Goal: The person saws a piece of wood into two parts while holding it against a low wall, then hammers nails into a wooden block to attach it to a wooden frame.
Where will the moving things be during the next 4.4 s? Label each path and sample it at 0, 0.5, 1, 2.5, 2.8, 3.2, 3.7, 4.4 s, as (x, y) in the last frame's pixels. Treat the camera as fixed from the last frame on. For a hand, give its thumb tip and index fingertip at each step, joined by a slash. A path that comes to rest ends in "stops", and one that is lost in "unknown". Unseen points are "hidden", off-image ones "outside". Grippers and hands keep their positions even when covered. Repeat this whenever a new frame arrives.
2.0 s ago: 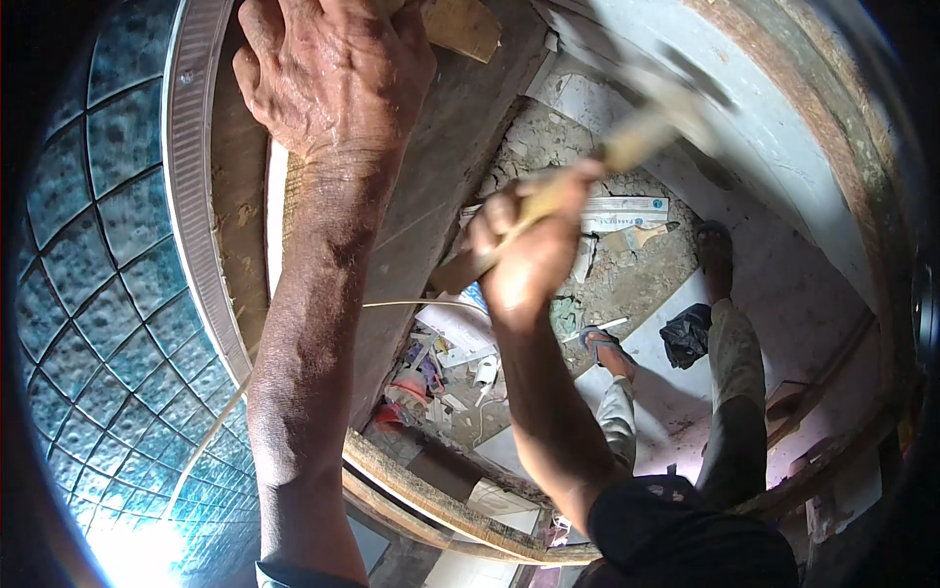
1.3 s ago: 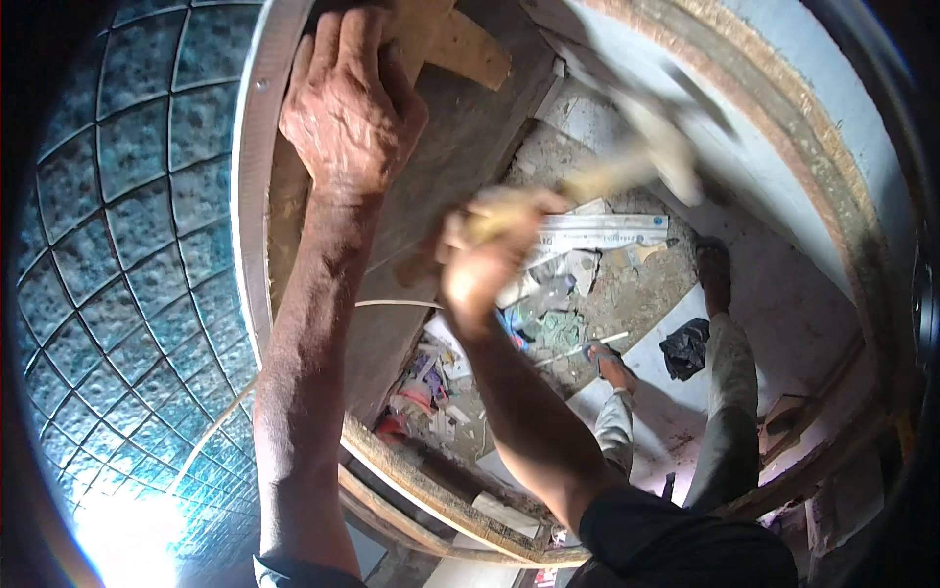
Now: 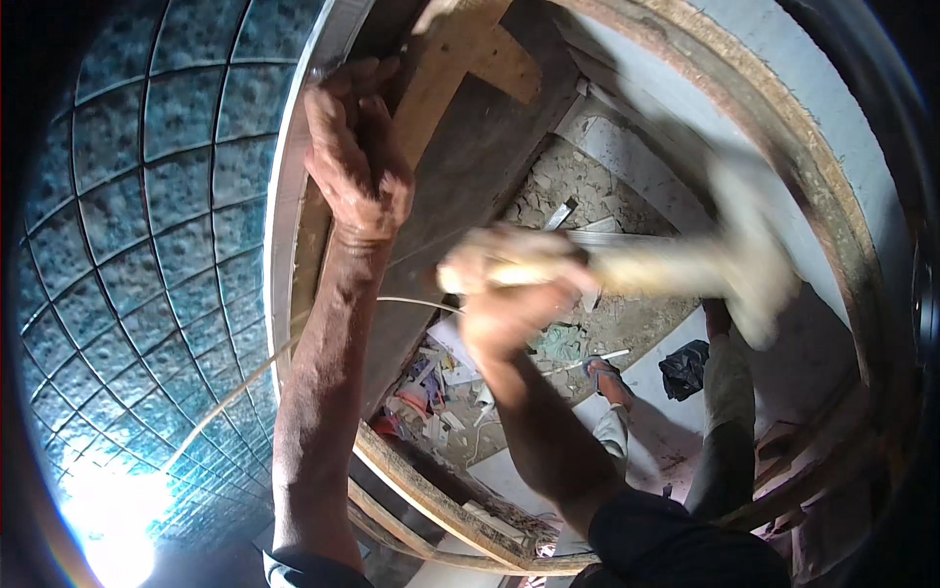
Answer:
wooden-handled hammer: (632, 269) (608, 346) (851, 522) (763, 582) (726, 587) outside outside outside
left hand: (362, 102)/(383, 66) (481, 255)/(448, 223) (507, 519)/(487, 516) (539, 528)/(537, 514) (528, 518)/(524, 504) (573, 555)/(581, 542) (578, 525)/(576, 521) outside
right hand: (560, 248)/(493, 246) (570, 379)/(589, 403) (815, 552)/(831, 545) outside outside outside outside outside

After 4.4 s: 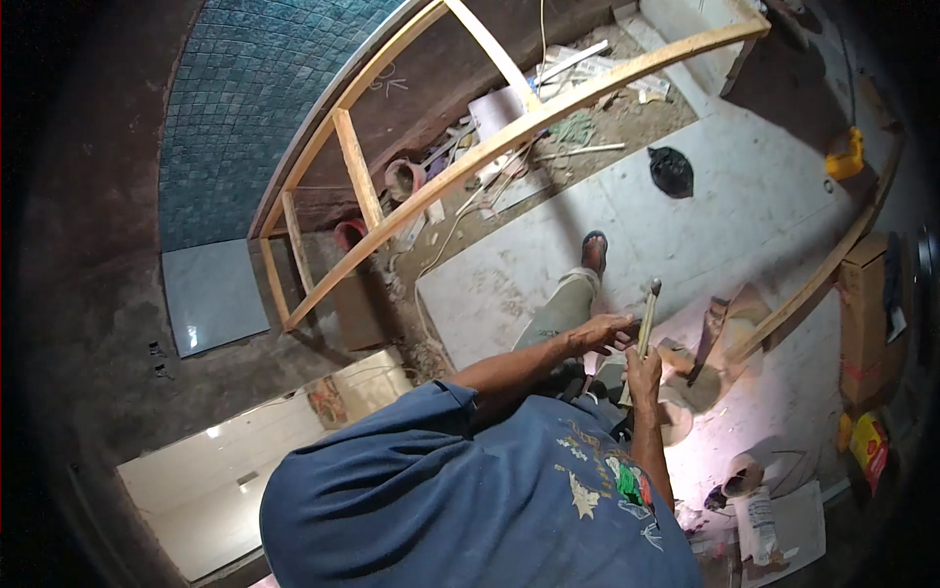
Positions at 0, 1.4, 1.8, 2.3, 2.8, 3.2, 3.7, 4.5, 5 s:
wooden-handled hammer: (645, 331) (577, 348) (537, 389) (471, 375) (440, 426) hidden hidden (610, 281) (652, 284)
short wooden block: (676, 357) (658, 325) (538, 327) (434, 334) (415, 398) (465, 388) (508, 352) (627, 216) (665, 248)
left hand: (630, 314)/(629, 328) (587, 341)/(585, 339) (557, 332)/(567, 341) (450, 326)/(467, 323) (431, 394)/(430, 390) (476, 395)/(468, 382) (523, 371)/(520, 378) (622, 233)/(625, 246) (669, 262)/(667, 271)
right hand: (630, 351)/(635, 355) (639, 346)/(641, 338) (567, 360)/(574, 348) (481, 369)/(487, 376) (605, 328)/(618, 332) (607, 276)/(617, 275) (738, 292)/(738, 298) (707, 214)/(709, 217) (661, 189)/(657, 185)

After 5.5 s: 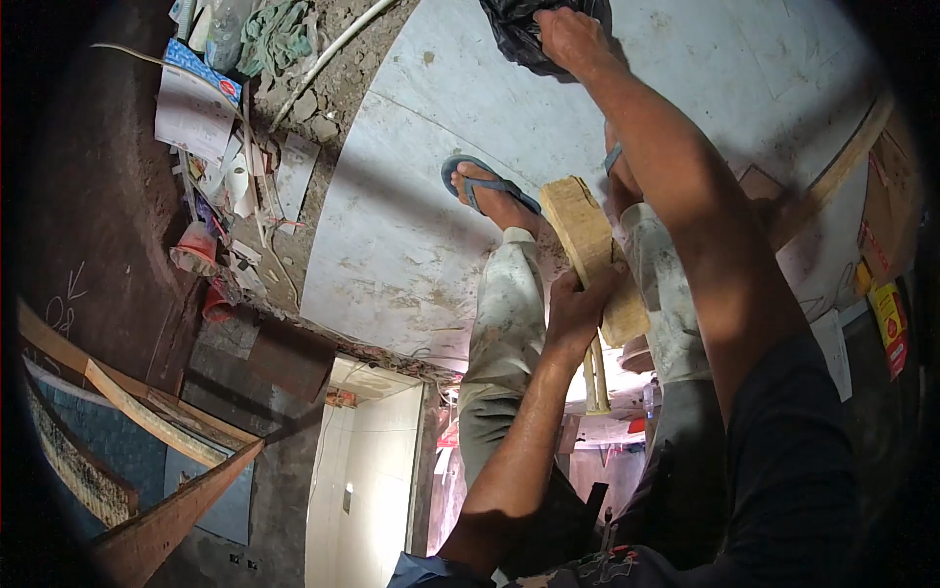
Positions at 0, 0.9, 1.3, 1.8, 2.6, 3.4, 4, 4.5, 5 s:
wooden-handled hammer: (593, 367) (586, 398) outside (465, 532) (360, 172) (335, 76) (391, 50) (435, 24) (429, 16)
short wooden block: (593, 260) (608, 285) outside outside outside outside stops
metal nail: hidden hidden outside outside outside (361, 70) hidden hidden outside
left hand: (616, 267)/(620, 266) (625, 301)/(622, 289) outside/(651, 568) (515, 565)/(517, 521) (377, 172)/(392, 146) (339, 38)/(348, 33) (385, 16)/(387, 13) outside outside
right hand: (551, 27)/(557, 26) (670, 213)/(670, 228) outside outside/(594, 573) outside (391, 45)/(393, 42) (398, 31)/(390, 40) (433, 29)/(442, 33) (420, 39)/(441, 47)

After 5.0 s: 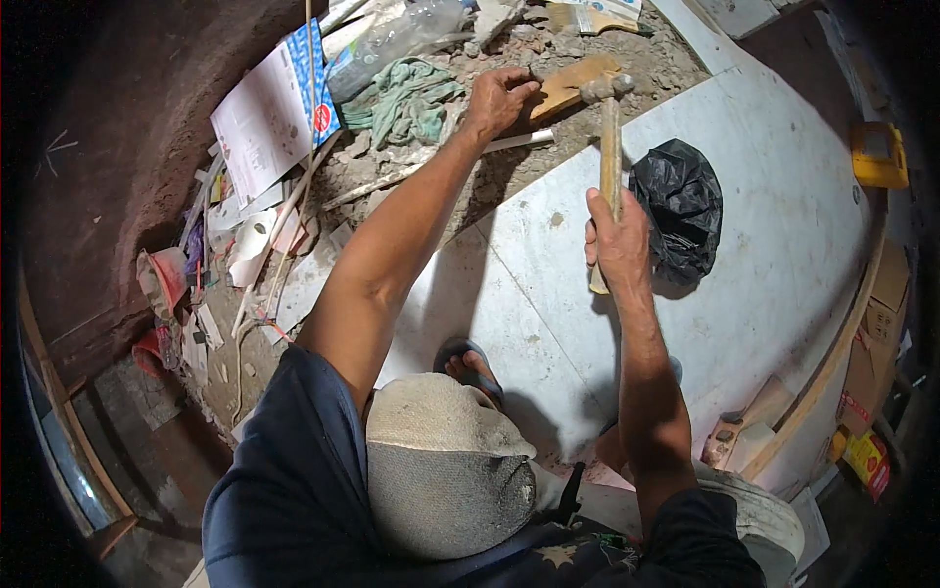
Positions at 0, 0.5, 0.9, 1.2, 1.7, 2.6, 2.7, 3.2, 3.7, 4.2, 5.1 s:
wooden-handled hammer: (608, 173) (603, 119) (590, 116) (587, 129) (597, 123) (597, 135) (640, 145) (788, 227) (777, 206) (691, 162) (653, 110)
short wooden block: (567, 88) (567, 88) (567, 88) (567, 88) (568, 91) (577, 94) (613, 98) stops
metal nail: hidden hidden hidden hidden hidden hidden hidden hidden (664, 126) (618, 63) (612, 66)
left hand: (532, 86)/(530, 87) (534, 96)/(538, 86) (526, 104)/(533, 84) (537, 108)/(538, 84) (541, 131)/(517, 95) (536, 125)/(520, 95) (531, 117)/(519, 84) (664, 233)/(667, 229) (635, 118)/(639, 108) (597, 56)/(593, 53) (583, 64)/(593, 55)
right hand: (591, 193)/(598, 212) (600, 140)/(600, 165) (586, 129)/(594, 157) (587, 143)/(602, 167) (596, 141)/(610, 164) (603, 162)/(611, 182) (636, 165)/(633, 195) (785, 232)/(754, 251) (770, 216)/(744, 234) (679, 167)/(669, 201) (640, 118)/(642, 144)

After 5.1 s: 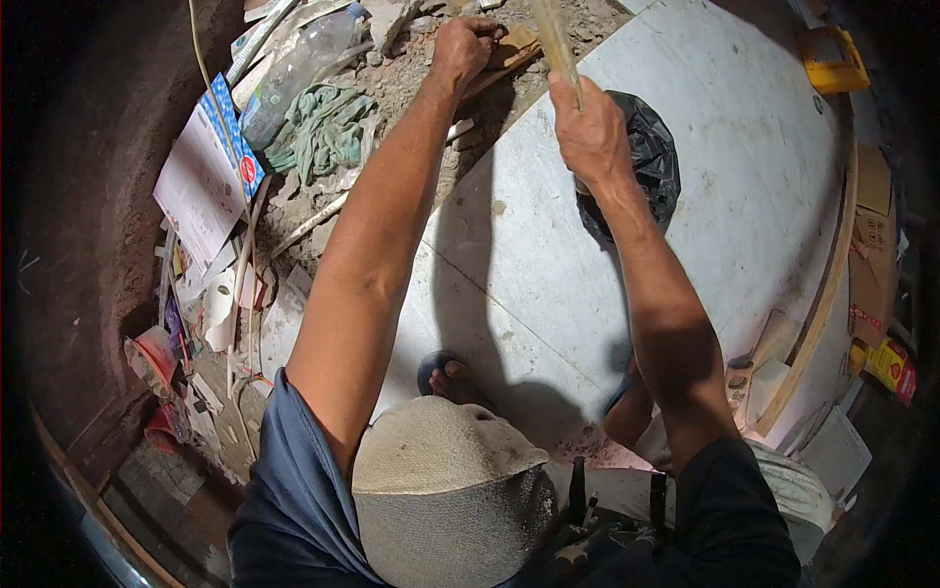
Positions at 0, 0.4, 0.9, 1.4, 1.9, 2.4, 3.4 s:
wooden-handled hammer: (564, 66) (600, 45) (626, 50) (625, 119) (630, 121) (598, 106) (597, 52)
left hand: (488, 41)/(496, 28) (466, 80)/(435, 51) (463, 114)/(442, 91) (471, 108)/(483, 93) (489, 36)/(480, 36) (491, 37)/(484, 36) (486, 75)/(448, 43)
right hand: (550, 79)/(563, 106) (580, 44)/(583, 73) (623, 15)/(599, 43) (624, 125)/(606, 158) (626, 128)/(610, 161) (591, 111)/(588, 148) (578, 49)/(583, 79)

